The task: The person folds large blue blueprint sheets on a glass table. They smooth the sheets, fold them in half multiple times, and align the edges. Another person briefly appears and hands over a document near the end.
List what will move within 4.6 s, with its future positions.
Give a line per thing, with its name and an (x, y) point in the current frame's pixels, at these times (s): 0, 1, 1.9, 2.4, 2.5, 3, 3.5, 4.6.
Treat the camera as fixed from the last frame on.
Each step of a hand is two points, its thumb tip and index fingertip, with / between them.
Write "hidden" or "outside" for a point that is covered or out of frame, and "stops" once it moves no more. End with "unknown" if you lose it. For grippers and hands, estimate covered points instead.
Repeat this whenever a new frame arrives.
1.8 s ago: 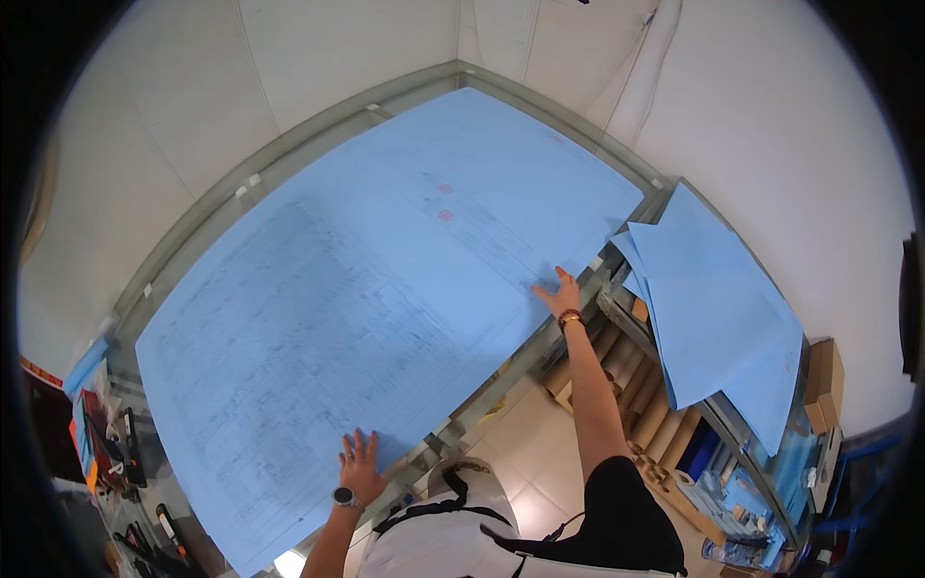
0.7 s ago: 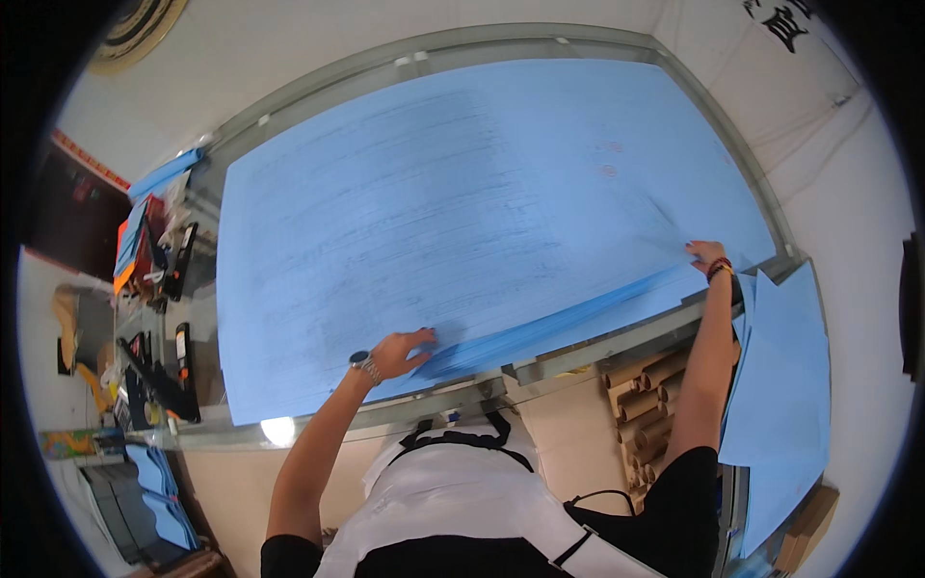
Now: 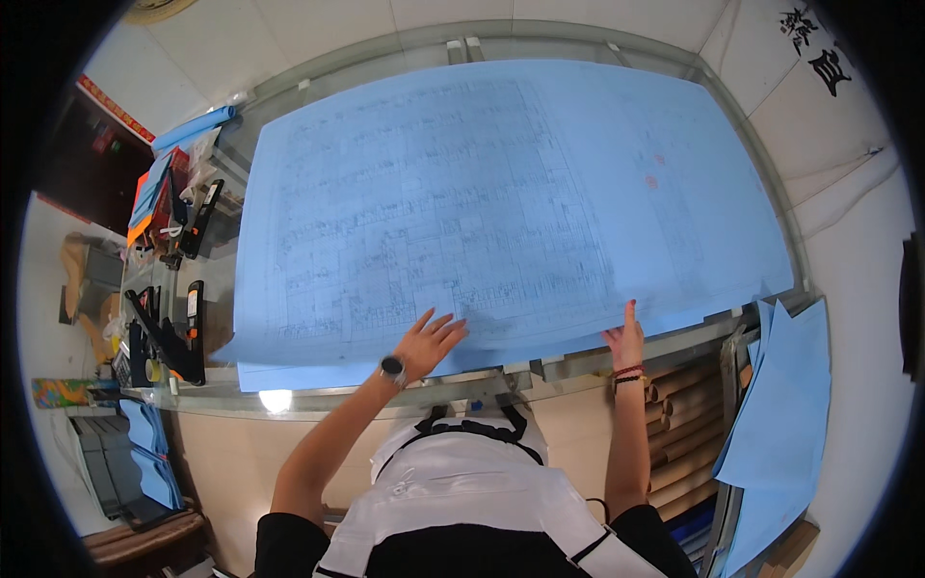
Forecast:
large blue blueprint sheets: (484, 210) (338, 233) (294, 269) (322, 247) (328, 232) (347, 215) stops
left hand: (443, 345)/(461, 328) (252, 366)/(237, 369) (250, 365)/(243, 364) (249, 364)/(240, 360) (252, 361)/(244, 356) (327, 311)/(302, 289) (379, 323)/(366, 295) (386, 335)/(373, 309)
right hand: (630, 304)/(624, 308) (407, 283)/(381, 271) (321, 373)/(293, 371) (371, 327)/(362, 298) (414, 321)/(403, 293) (428, 326)/(420, 298) (423, 261)/(413, 242) (399, 141)/(406, 114)

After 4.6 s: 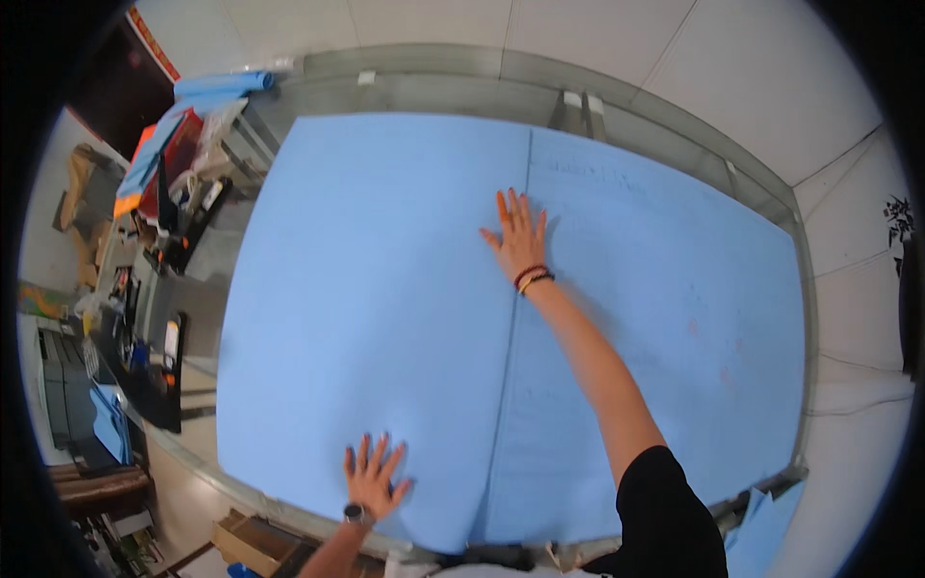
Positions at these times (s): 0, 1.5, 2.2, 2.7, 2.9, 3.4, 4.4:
large blue blueprint sheets: (383, 318) (363, 352) (364, 351) (368, 345) stops
left hand: (409, 480)/(399, 447) (353, 477)/(357, 468) (425, 469)/(409, 424) (436, 471)/(427, 415) (429, 452)/(404, 398) (415, 444)/(376, 395) (413, 452)/(383, 402)
right hand: (482, 230)/(502, 194) (447, 529)/(455, 521) (469, 502)/(474, 508) (471, 501)/(475, 507) (469, 502)/(476, 508) (469, 459)/(491, 443) (471, 453)/(483, 447)

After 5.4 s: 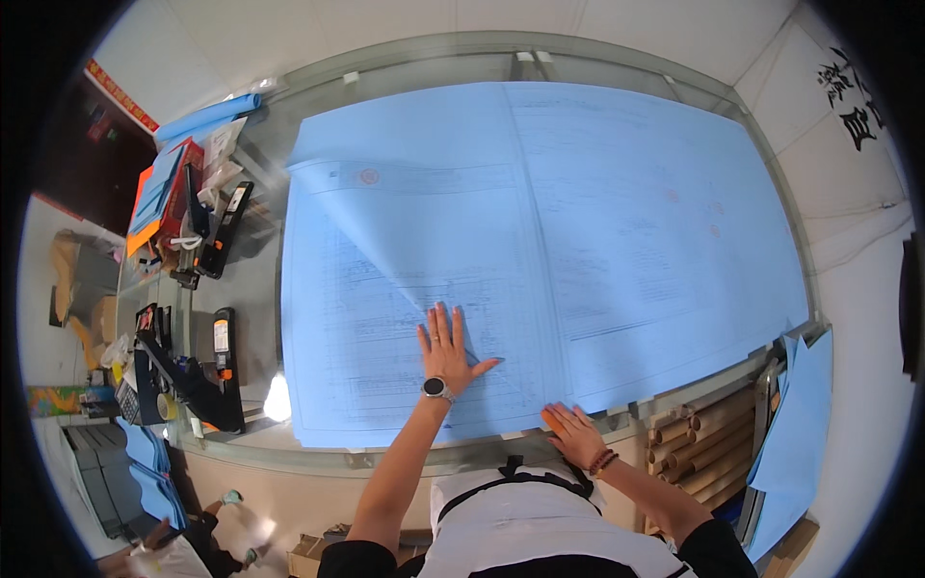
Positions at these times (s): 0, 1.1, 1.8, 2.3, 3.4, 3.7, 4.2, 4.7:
large blue blueprint sheets: (422, 260) (415, 256) (427, 268) (442, 274) (454, 283) (470, 307) (501, 234) (453, 230)
left hand: (495, 361)/(451, 309) (346, 251)/(309, 219) (548, 414)/(530, 361) (549, 415)/(541, 375) (508, 406)/(519, 368) (498, 474)/(524, 444) (385, 352)/(395, 321) (416, 329)/(422, 301)
right hand: (550, 439)/(544, 412) (555, 444)/(551, 417) (587, 391)/(584, 377) (573, 377)/(569, 364) (564, 280)/(554, 273) (549, 252)/(558, 251) (609, 241)/(606, 237) (602, 280)/(599, 281)

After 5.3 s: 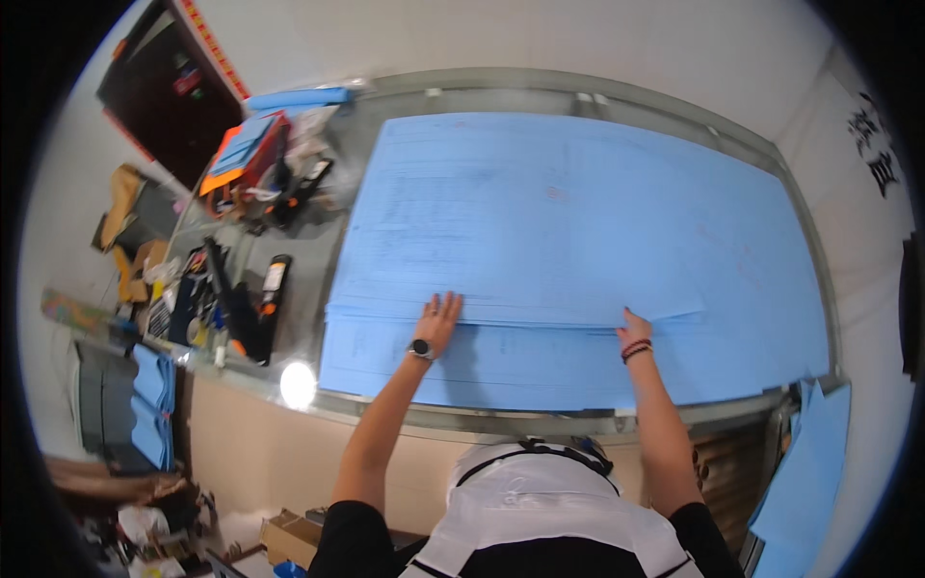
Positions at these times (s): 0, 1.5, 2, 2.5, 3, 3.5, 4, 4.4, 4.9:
large blue blueprint sheets: (499, 238) (539, 260) (540, 291) (542, 296) (502, 254) (467, 254) (469, 250) (480, 255) (550, 271)
left hand: (444, 320)/(458, 295) (426, 361)/(432, 340) (377, 364)/(391, 360) (405, 350)/(389, 341) (375, 315)/(376, 315) (428, 377)/(428, 384) (434, 375)/(431, 392) (443, 392)/(449, 418) (475, 392)/(473, 404)
right hand: (625, 305)/(629, 308) (570, 332)/(567, 331) (616, 361)/(612, 356) (616, 368)/(613, 367) (554, 355)/(562, 342) (560, 300)/(574, 289) (564, 295)/(582, 289) (548, 292)/(559, 295) (624, 329)/(621, 327)

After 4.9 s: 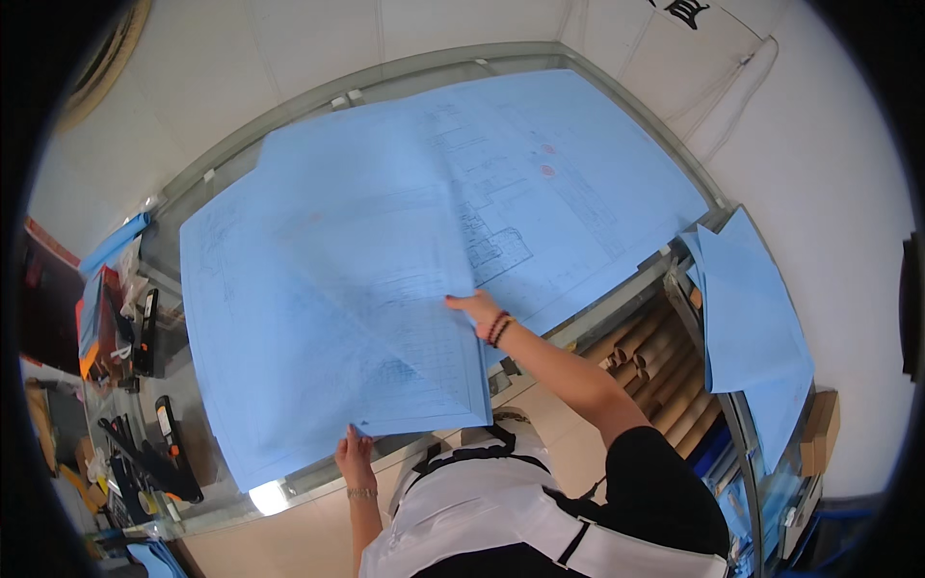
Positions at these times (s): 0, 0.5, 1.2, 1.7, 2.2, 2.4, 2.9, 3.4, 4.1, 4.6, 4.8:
large blue blueprint sheets: (361, 282) (416, 278) (450, 286) (456, 276) (439, 293) (411, 292) (305, 360) (492, 239) (492, 239) (492, 239) hidden
large blue blueprint sheets: (746, 306) (746, 306) (746, 306) (744, 308) (734, 282) (628, 202) (402, 296) (340, 324) (344, 331) (359, 303) (398, 288)
left hand: (348, 428)/(354, 439) (326, 415)/(322, 415) (290, 440)/(283, 431) (287, 442)/(283, 435) (295, 436)/(289, 433) (297, 439)/(289, 435) (305, 432)/(304, 432) (298, 431)/(303, 429) (294, 437)/(291, 432) stops
right hand: (446, 298)/(446, 297) (482, 334)/(483, 339) (703, 351)/(713, 363) (726, 365)/(724, 366) (696, 280)/(694, 276) (598, 275)/(594, 266) (528, 331)/(521, 316) (484, 329)/(476, 318) (455, 374)/(429, 366) (484, 311)/(484, 315) (541, 287)/(537, 296)

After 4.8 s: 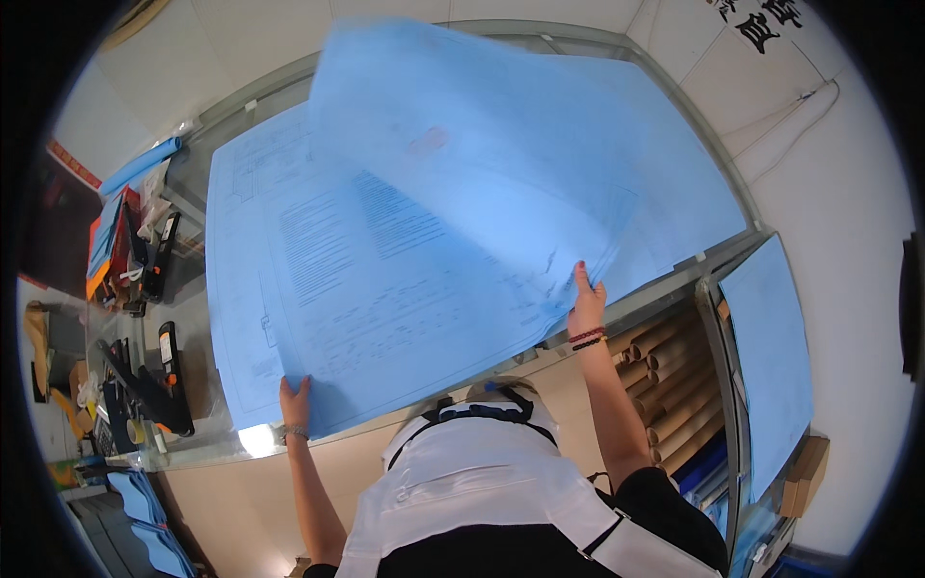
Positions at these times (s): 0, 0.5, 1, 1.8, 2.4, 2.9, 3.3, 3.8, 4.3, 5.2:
large blue blueprint sheets: (441, 238) (475, 244) (464, 245) (434, 290) (435, 277) (415, 263) (398, 260) (386, 246) (332, 42) (324, 72)
left hand: (306, 377)/(298, 377) (294, 364)/(279, 352) (288, 360)/(288, 354) (242, 382)/(242, 373) (243, 365)/(237, 359) (240, 351)/(223, 336) (225, 335)/(225, 329) (227, 311)/(227, 321) (139, 304)/(143, 297) (139, 283)/(144, 279)
right hand: (584, 263)/(577, 272) (618, 290)/(628, 296) (609, 292)/(630, 295) (653, 290)/(653, 290) (626, 241)/(624, 241) (571, 235)/(592, 235) (584, 224)/(580, 235) (573, 209)/(580, 204) (635, 142)/(644, 131) (635, 136)/(641, 134)

